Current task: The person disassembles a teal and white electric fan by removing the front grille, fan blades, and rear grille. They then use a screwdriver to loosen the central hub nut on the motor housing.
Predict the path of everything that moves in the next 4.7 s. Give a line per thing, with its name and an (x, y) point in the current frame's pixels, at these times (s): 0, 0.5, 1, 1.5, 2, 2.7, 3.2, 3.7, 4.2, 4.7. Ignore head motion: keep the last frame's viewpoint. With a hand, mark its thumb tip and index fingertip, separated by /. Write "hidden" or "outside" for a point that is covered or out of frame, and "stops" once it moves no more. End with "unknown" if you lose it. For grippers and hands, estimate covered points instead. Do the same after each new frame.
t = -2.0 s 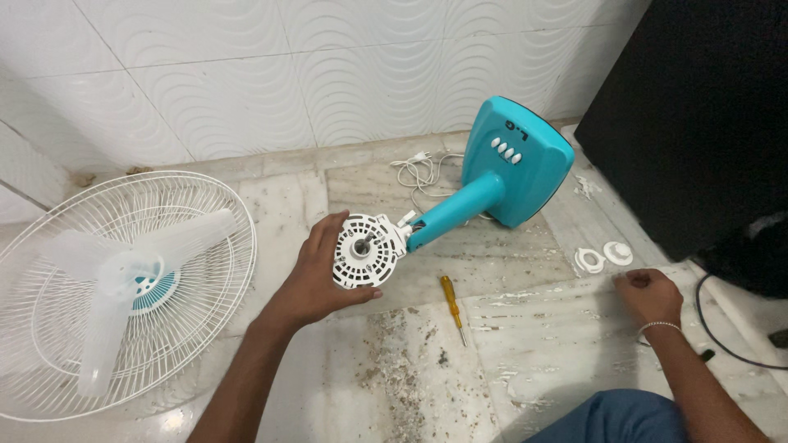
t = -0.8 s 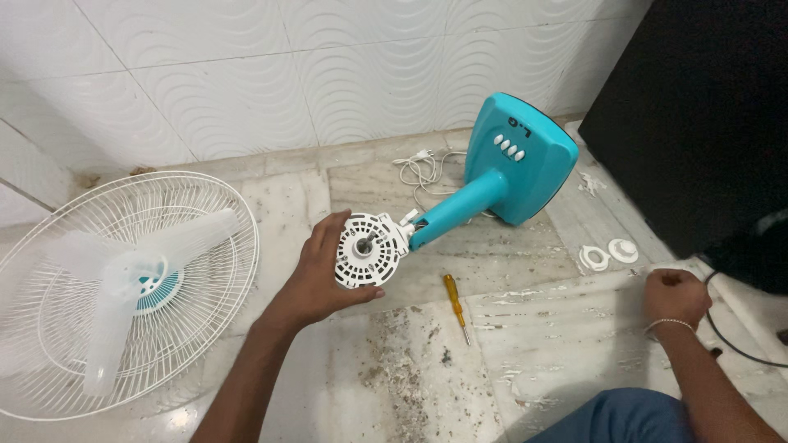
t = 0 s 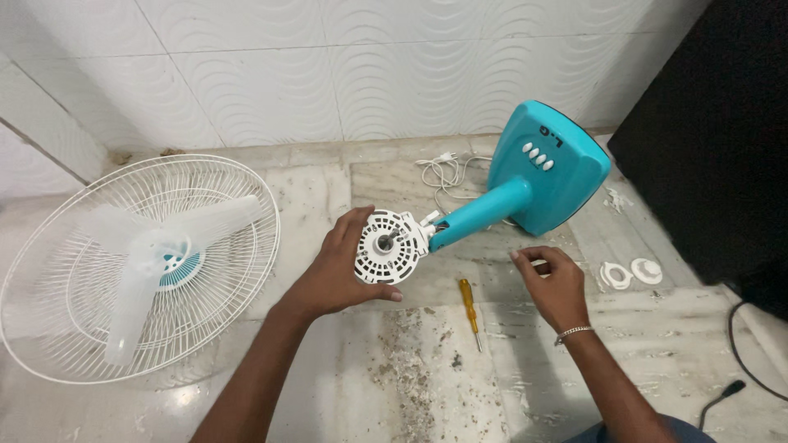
yellow-handled screwdriver: (470, 311) (463, 292) (512, 232) (449, 229) (423, 256) (421, 260) (418, 261) (411, 262) stops
right hand: (514, 257)/(521, 257) (458, 302)/(471, 290) (510, 224)/(533, 215) (459, 225)/(466, 215) (431, 260)/(437, 244) (426, 261)/(434, 249) (424, 262)/(435, 253) (407, 269)/(423, 250) (407, 266)/(424, 239) (405, 267)/(423, 238)

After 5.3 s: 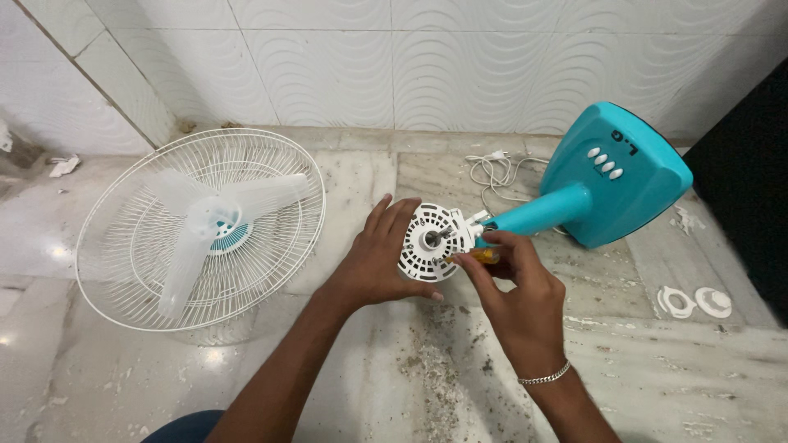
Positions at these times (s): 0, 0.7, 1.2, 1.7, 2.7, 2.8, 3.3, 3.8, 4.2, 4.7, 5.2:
yellow-handled screwdriver: (478, 256) (455, 261) (481, 250) (475, 254) (489, 245) (488, 245) (479, 251) (472, 257) (466, 264) (475, 253) (474, 255)
right hand: (462, 259)/(484, 240) (484, 271)/(463, 254) (484, 251)/(496, 235) (474, 255)/(488, 239) (497, 247)/(507, 230) (493, 247)/(504, 233) (481, 249)/(493, 238) (465, 264)/(478, 245) (459, 275)/(470, 254) (475, 257)/(483, 242) (472, 260)/(482, 241)

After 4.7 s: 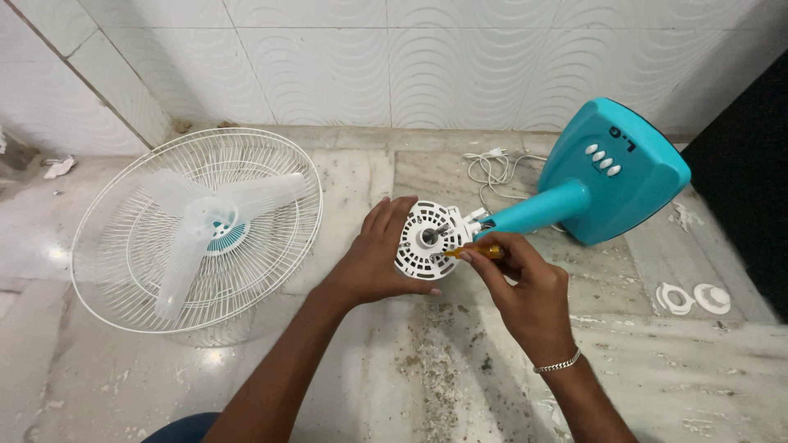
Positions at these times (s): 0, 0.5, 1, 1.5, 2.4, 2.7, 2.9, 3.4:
right hand: (472, 255)/(480, 240) (469, 258)/(479, 239) (476, 265)/(468, 245) (479, 249)/(492, 237) (459, 261)/(474, 241) (473, 267)/(465, 249) (481, 264)/(475, 242) (478, 251)/(489, 236)

